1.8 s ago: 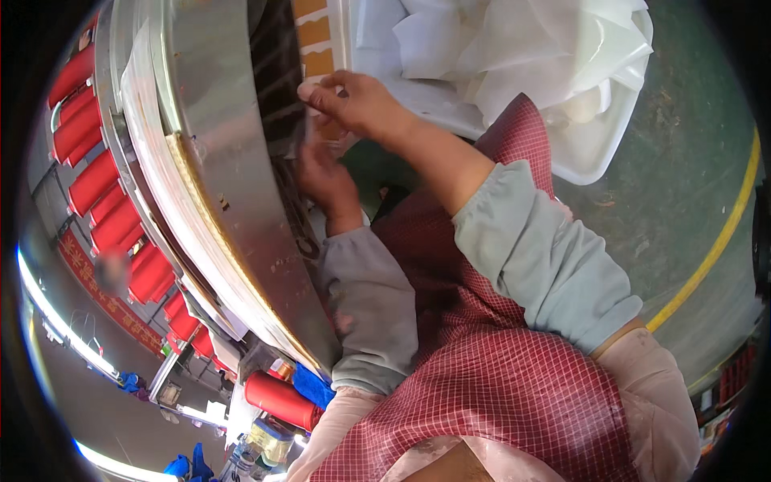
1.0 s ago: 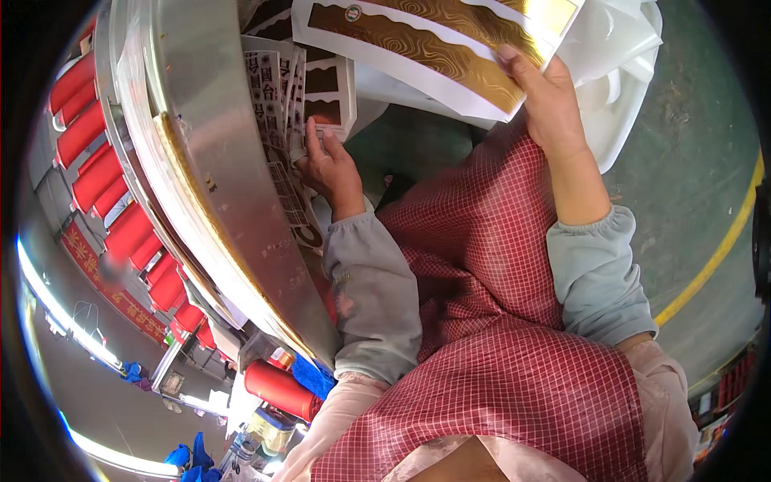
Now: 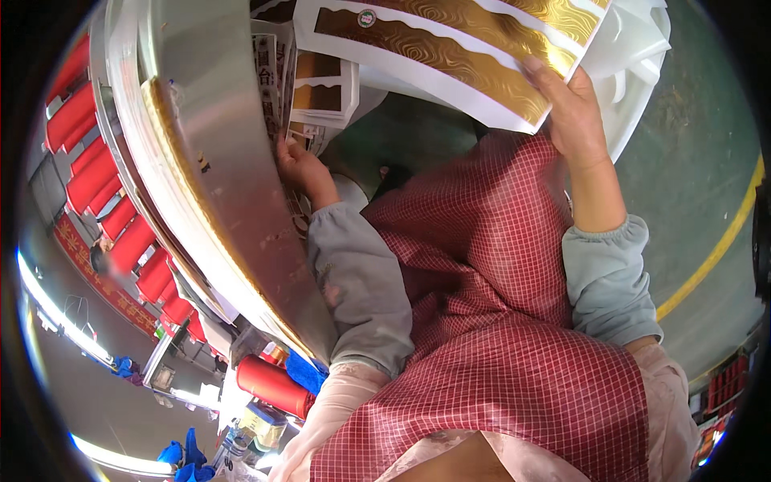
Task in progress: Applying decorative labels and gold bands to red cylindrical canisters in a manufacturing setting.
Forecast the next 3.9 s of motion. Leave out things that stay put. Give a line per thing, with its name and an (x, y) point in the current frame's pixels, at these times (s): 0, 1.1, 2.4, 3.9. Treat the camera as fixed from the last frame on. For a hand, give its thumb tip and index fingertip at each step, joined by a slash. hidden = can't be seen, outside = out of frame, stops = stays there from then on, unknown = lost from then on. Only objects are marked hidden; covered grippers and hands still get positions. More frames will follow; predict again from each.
sheet of wavy gold band decals: (452, 43) outside stops
bundle of pink and gold decal sheets: (287, 87) (292, 75) (311, 35) (312, 35)
left hand: (289, 140)/(283, 130) (304, 136)/(300, 127) (293, 119)/(281, 119) (316, 128)/(276, 127)
right hand: (531, 60)/(519, 45) (316, 71)/(349, 64) (256, 63)/(260, 48) (317, 124)/(315, 93)

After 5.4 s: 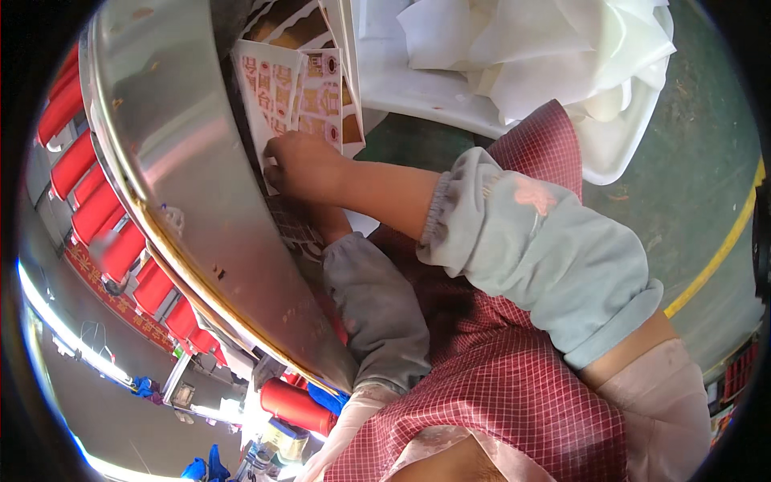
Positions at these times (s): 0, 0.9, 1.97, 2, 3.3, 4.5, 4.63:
stack of gold character decal sheets: hidden (296, 112) (379, 81) (387, 78) (509, 79) (519, 80) (517, 85)
bundle of pink and gold decal sheets: (293, 99) (324, 92) (295, 94) (297, 94) (317, 106) hidden hidden
left hand: (318, 160)/(302, 151) (291, 162)/(291, 148) (297, 158)/(289, 160) (301, 158)/(292, 160) (297, 159)/(303, 158) (343, 178)/(345, 167) (354, 191)/(351, 179)
right hand: (265, 179)/(274, 155) (311, 164)/(312, 161) (423, 127)/(416, 125) (432, 124)/(424, 119) (567, 137)/(553, 130) (578, 144)/(561, 135) (581, 151)/(564, 142)

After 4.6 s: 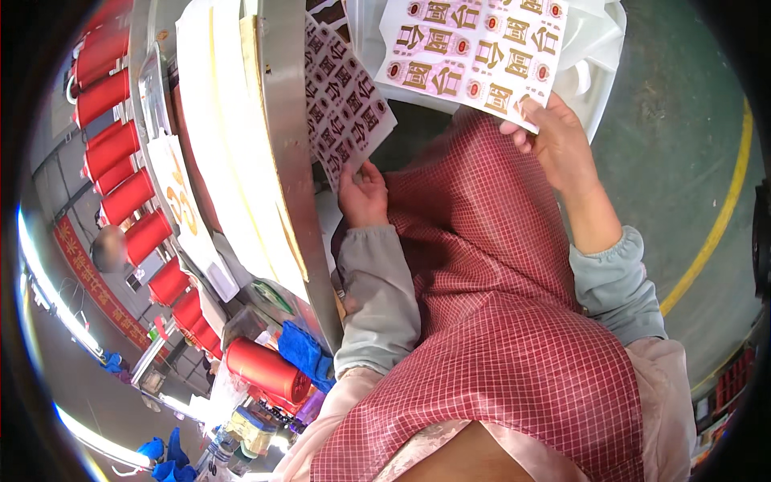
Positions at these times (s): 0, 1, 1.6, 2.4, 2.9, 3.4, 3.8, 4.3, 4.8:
stack of gold character decal sheets: (473, 54) (452, 138) (466, 178) (469, 183) (448, 215) (384, 229) (387, 240) (392, 238) (415, 204)
bundle of pink and gold decal sheets: hidden hidden hidden (318, 162) (318, 162) (330, 97) (313, 98) (308, 44) (311, 73)
left hand: (344, 163)/(342, 154) (407, 213)/(410, 191) (397, 235)/(396, 211) (430, 254)/(440, 227) (398, 239)/(402, 211) (366, 261)/(376, 240) (370, 268)/(377, 247) (373, 268)/(376, 244) (379, 246)/(372, 218)
right hand: (527, 99)/(514, 96) (459, 234)/(447, 222) (533, 249)/(523, 223) (530, 230)/(521, 193) (508, 245)/(490, 200) (352, 98)/(364, 101) (338, 128)/(338, 122) (307, 88)/(308, 81) (422, 136)/(418, 132)

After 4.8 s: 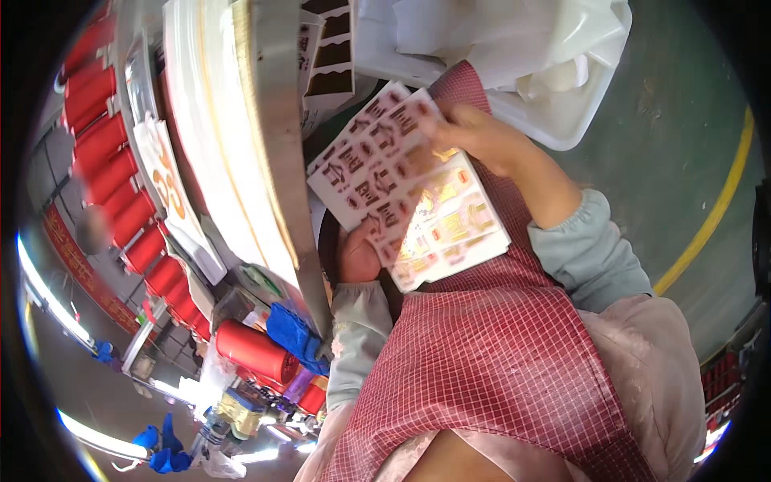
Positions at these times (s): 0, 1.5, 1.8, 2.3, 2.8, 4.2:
stack of gold character decal sheets: (407, 187) (382, 308) (361, 308) hidden outside (115, 191)
dark green scraper: (263, 282) (263, 282) (263, 282) (263, 282) (263, 282) (259, 262)
left hand: (369, 227)/(363, 198) (355, 299)/(333, 270) (334, 301)/(310, 265) (327, 370)/(337, 328) (304, 395)/(306, 370) (303, 338)/(271, 335)
right hand: (421, 121)/(415, 114) (469, 275)/(450, 214) (456, 263)/(429, 208) unknown

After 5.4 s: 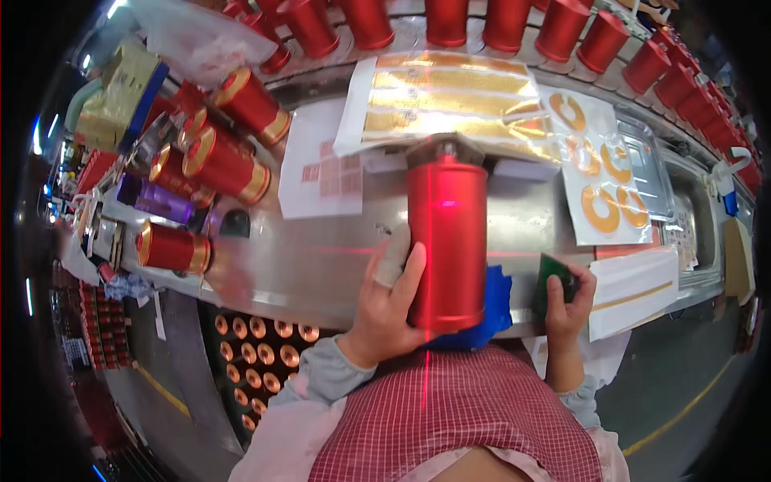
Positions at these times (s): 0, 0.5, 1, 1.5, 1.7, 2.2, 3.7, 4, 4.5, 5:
dark green scraper: (555, 277) (546, 276) (553, 265) (546, 274) (548, 270) (535, 270) hidden hidden hidden hidden
left hand: (450, 316)/(421, 242) (444, 317)/(409, 243) (440, 310)/(395, 237) (445, 321)/(410, 247) (446, 318)/(412, 243) (443, 317)/(407, 242) (431, 313)/(380, 239) (437, 321)/(397, 246) (427, 314)/(384, 238) (437, 316)/(396, 241)
right hand: (552, 279)/(568, 265) (556, 273)/(553, 257) (552, 277)/(543, 258) (557, 279)/(549, 261) (559, 274)/(551, 257) (534, 295)/(519, 276) (611, 313)/(617, 306) (620, 294)/(621, 279) (612, 315)/(616, 302) (619, 310)/(623, 309)

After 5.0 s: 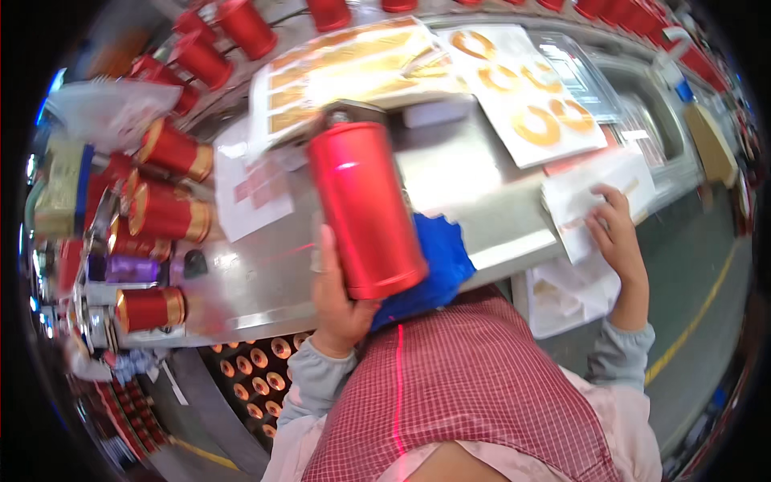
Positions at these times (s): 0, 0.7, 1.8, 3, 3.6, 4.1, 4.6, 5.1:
dark green scraper: hidden (524, 209) (454, 241) (452, 246) (451, 249) (472, 243) (492, 237) (511, 231)
thin gold strip: (590, 214) (444, 238) (342, 318) (331, 321) (334, 320) (354, 312) (403, 293) (406, 293)
left hand: (386, 288)/(321, 230) (396, 286)/(336, 229) (373, 300)/(333, 227) (360, 276)/(338, 218) (364, 272)/(337, 221) (381, 307)/(384, 306) (400, 293)/(411, 284) (384, 303)/(379, 303)
right hand: (590, 221)/(594, 219) (503, 234)/(509, 230) (436, 278)/(444, 269) (424, 268)/(439, 263) (424, 267)/(440, 263) (435, 274)/(448, 259) (449, 269)/(436, 233) (488, 259)/(492, 246)

